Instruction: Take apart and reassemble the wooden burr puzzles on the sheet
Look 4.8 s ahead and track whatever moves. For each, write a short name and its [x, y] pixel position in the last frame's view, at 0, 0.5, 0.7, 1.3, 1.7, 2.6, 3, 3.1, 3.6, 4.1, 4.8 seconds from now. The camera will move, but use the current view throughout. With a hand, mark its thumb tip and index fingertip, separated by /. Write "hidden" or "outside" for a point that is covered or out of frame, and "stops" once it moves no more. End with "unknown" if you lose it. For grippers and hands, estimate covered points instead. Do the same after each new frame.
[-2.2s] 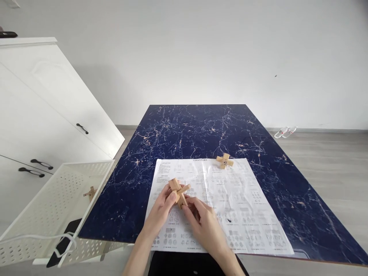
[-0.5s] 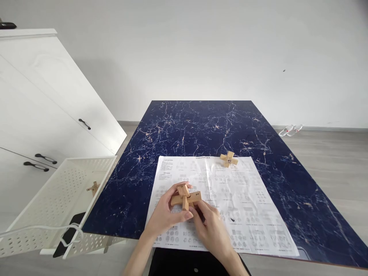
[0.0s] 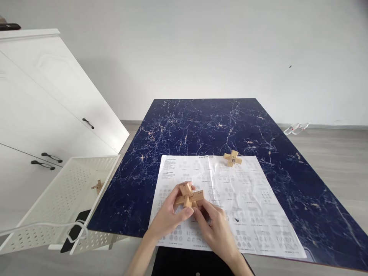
flat notched wooden puzzle piece: [190, 199] [189, 198] [189, 198] [184, 204] [182, 202] [192, 207] [193, 209] [193, 210] [192, 217] [189, 218] [186, 217]
flat notched wooden puzzle piece: [186, 191] [185, 191] [186, 191] [184, 202] [183, 201] [194, 206] [196, 209] [196, 209] [193, 206] [189, 207] [187, 211]
flat wooden puzzle piece with oval slot: [187, 201] [187, 201] [187, 203] [188, 196] [187, 194] [194, 206] [197, 207] [196, 208] [192, 211] [190, 212] [188, 217]
left hand: [194, 207]/[193, 184] [191, 207]/[190, 184] [185, 203]/[191, 183] [179, 190]/[189, 193] [178, 189]/[187, 188] [207, 230]/[193, 181] [202, 227]/[197, 189] [202, 228]/[197, 189] [206, 244]/[194, 187] [204, 249]/[192, 188] [200, 254]/[192, 206]
right hand: [194, 206]/[195, 218] [193, 206]/[193, 215] [193, 206]/[194, 216] [194, 206]/[190, 214] [186, 207]/[185, 206] [202, 197]/[205, 217] [205, 199]/[209, 219] [205, 199]/[208, 219] [201, 214]/[197, 223] [200, 217]/[196, 225] [197, 226]/[192, 225]

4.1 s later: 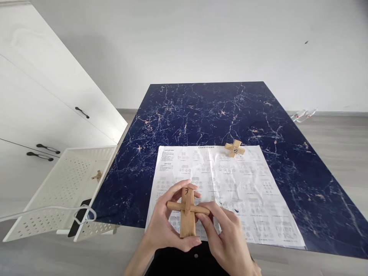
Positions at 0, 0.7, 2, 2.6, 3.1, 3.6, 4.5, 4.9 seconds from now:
flat notched wooden puzzle piece: [187, 213] [184, 214] [181, 201] [188, 205] [189, 199] [187, 197] [184, 195] [194, 182]
flat notched wooden puzzle piece: [187, 204] [185, 209] [208, 193] stops
flat wooden puzzle piece with oval slot: [188, 208] [186, 213] [181, 202] [189, 208] [188, 215] [201, 207] [229, 219] [224, 206]
left hand: [203, 247]/[191, 182] [199, 251]/[191, 202] [192, 220]/[178, 178] [199, 233]/[188, 181] [198, 228]/[191, 181] [196, 213]/[201, 201] [178, 197]/[184, 194] [194, 188]/[194, 182]
right hand: [199, 211]/[195, 219] [195, 221]/[191, 219] [202, 199]/[210, 178] [203, 211]/[197, 213] [205, 220]/[198, 225] [216, 203]/[212, 220] [246, 212]/[237, 226] [232, 199]/[240, 217]

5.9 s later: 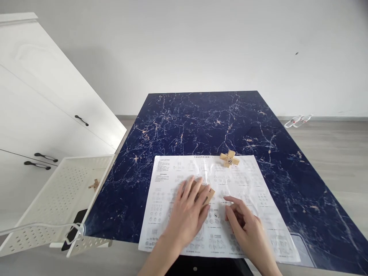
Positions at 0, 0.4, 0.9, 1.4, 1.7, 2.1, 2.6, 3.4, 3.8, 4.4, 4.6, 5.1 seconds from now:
flat wooden puzzle piece with oval slot: [209, 196] [174, 175] [167, 175] stops
pale notched wooden puzzle bar: [229, 159] [229, 159] [229, 159] [229, 159] [228, 158] [220, 165] [189, 206] [183, 205] [184, 206] [185, 211] [184, 214] [188, 218]
pale notched wooden puzzle bar: [229, 159] [229, 159] [229, 159] [229, 159] [228, 158] [220, 165] [187, 203] [190, 205] [191, 206] [192, 208] [192, 211] [196, 214]
pale notched wooden puzzle bar: [229, 159] [229, 159] [229, 159] [229, 159] [228, 158] [220, 165] [189, 204] [184, 205] [185, 206] [185, 208] [185, 211] [187, 213]
left hand: [208, 205]/[210, 186] [176, 183]/[176, 166] [170, 180]/[168, 163] [170, 180]/[167, 164] [170, 181]/[167, 164] [169, 181]/[168, 166] [196, 240]/[191, 181] [186, 218]/[188, 186] [189, 220]/[193, 192] [188, 214]/[197, 199] [182, 207]/[195, 198] [187, 215]/[196, 193]
right hand: [226, 207]/[223, 201] [227, 208]/[223, 204] [224, 205]/[220, 205] [232, 178]/[233, 167] [224, 170]/[229, 154] [221, 172]/[220, 169] [196, 211]/[194, 220] [193, 213]/[193, 206] [196, 212]/[191, 209] [197, 213]/[189, 208] [198, 214]/[190, 211] [192, 233]/[188, 199]

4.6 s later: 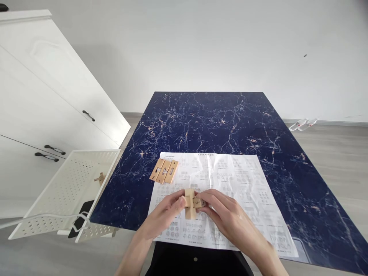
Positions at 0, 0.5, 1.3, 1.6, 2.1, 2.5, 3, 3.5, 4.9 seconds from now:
pale notched wooden puzzle bar: [190, 203] [194, 206] [207, 199] [207, 198] [207, 198] [207, 198] [205, 196] [190, 196] [155, 190]
pale notched wooden puzzle bar: [196, 202] [200, 205] [189, 196] [195, 201] [211, 198] [221, 206] [210, 199] [195, 196] [158, 185]
pale notched wooden puzzle bar: [189, 202] [191, 204] [189, 204] [194, 209] [193, 203] [197, 199] [198, 199] [184, 201] [151, 196]
left hand: [187, 198]/[199, 191] [192, 204]/[200, 187] [196, 215]/[187, 182] [202, 224]/[191, 186] [196, 215]/[193, 186] [200, 212]/[198, 184] [212, 218]/[210, 180] [194, 208]/[192, 185] [161, 191]/[148, 180]
right hand: [202, 205]/[194, 202] [195, 222]/[193, 191] [204, 207]/[206, 185] [205, 207]/[201, 201] [219, 202]/[217, 202] [226, 196]/[223, 201] [211, 190]/[209, 191] [216, 196]/[213, 193] [217, 196]/[212, 196]

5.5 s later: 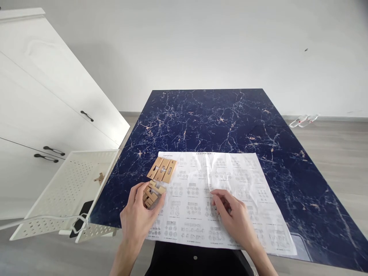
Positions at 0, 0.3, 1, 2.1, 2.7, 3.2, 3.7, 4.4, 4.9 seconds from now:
flat notched wooden puzzle piece: [155, 168] [155, 168] [155, 168] [155, 168] [155, 168] [155, 168] [155, 168] [159, 162] [176, 164]
flat notched wooden puzzle piece: [162, 169] [162, 169] [162, 169] [162, 169] [162, 169] [162, 169] [162, 169] [165, 168] [181, 170]
flat wooden puzzle piece with oval slot: [169, 171] [169, 171] [169, 171] [169, 171] [169, 171] [169, 171] [169, 171] [170, 170] [185, 174]
left hand: [160, 193]/[149, 183] [160, 191]/[146, 178] [182, 209]/[180, 214] [183, 205]/[179, 215] [183, 205]/[180, 215] [184, 205]/[180, 215] [186, 206]/[183, 216] [170, 174]/[158, 158] [184, 179]/[178, 161]

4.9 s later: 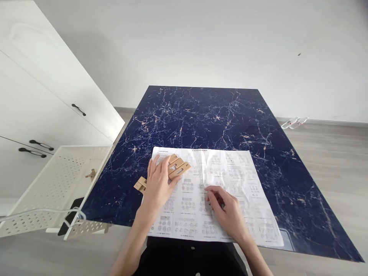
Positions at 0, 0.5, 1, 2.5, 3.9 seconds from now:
flat notched wooden puzzle piece: [171, 159] [187, 174] [183, 178] [181, 189] [189, 189]
flat notched wooden puzzle piece: [175, 166] [191, 183] [188, 184] [188, 184] hidden
flat wooden puzzle piece with oval slot: [180, 170] [196, 190] [197, 191] [203, 192] [204, 186]
left hand: [179, 175]/[173, 157] [188, 188]/[188, 171] [181, 185]/[180, 178] [174, 186]/[176, 189] [182, 188]/[178, 195]
right hand: [208, 192]/[204, 193] [209, 192]/[205, 194] [194, 193]/[202, 178] [203, 195]/[195, 187] [205, 201]/[204, 182]

